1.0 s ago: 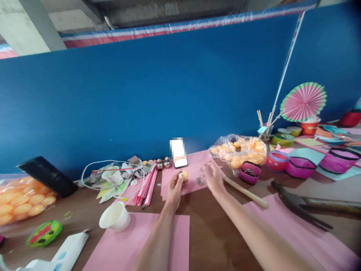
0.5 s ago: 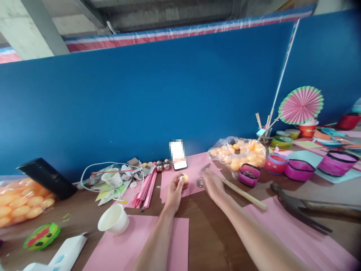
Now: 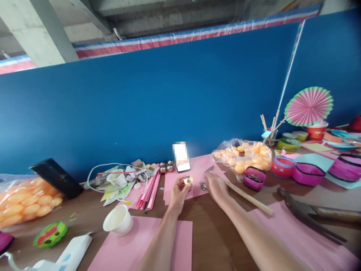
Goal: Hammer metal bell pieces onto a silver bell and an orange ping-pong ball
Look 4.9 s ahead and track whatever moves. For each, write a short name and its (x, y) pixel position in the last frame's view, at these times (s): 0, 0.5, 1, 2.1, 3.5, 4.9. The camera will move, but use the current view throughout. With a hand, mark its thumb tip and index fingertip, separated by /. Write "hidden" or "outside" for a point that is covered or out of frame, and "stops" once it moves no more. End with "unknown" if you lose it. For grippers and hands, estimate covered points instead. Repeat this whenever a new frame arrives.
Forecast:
small silver metal bell piece: (203, 186) (203, 186) (192, 180) stops
right hand: (207, 178)/(204, 179) (202, 176)/(201, 178) (196, 179)/(194, 180) (193, 182)/(191, 183) (194, 182)/(191, 184) (194, 183)/(193, 185)

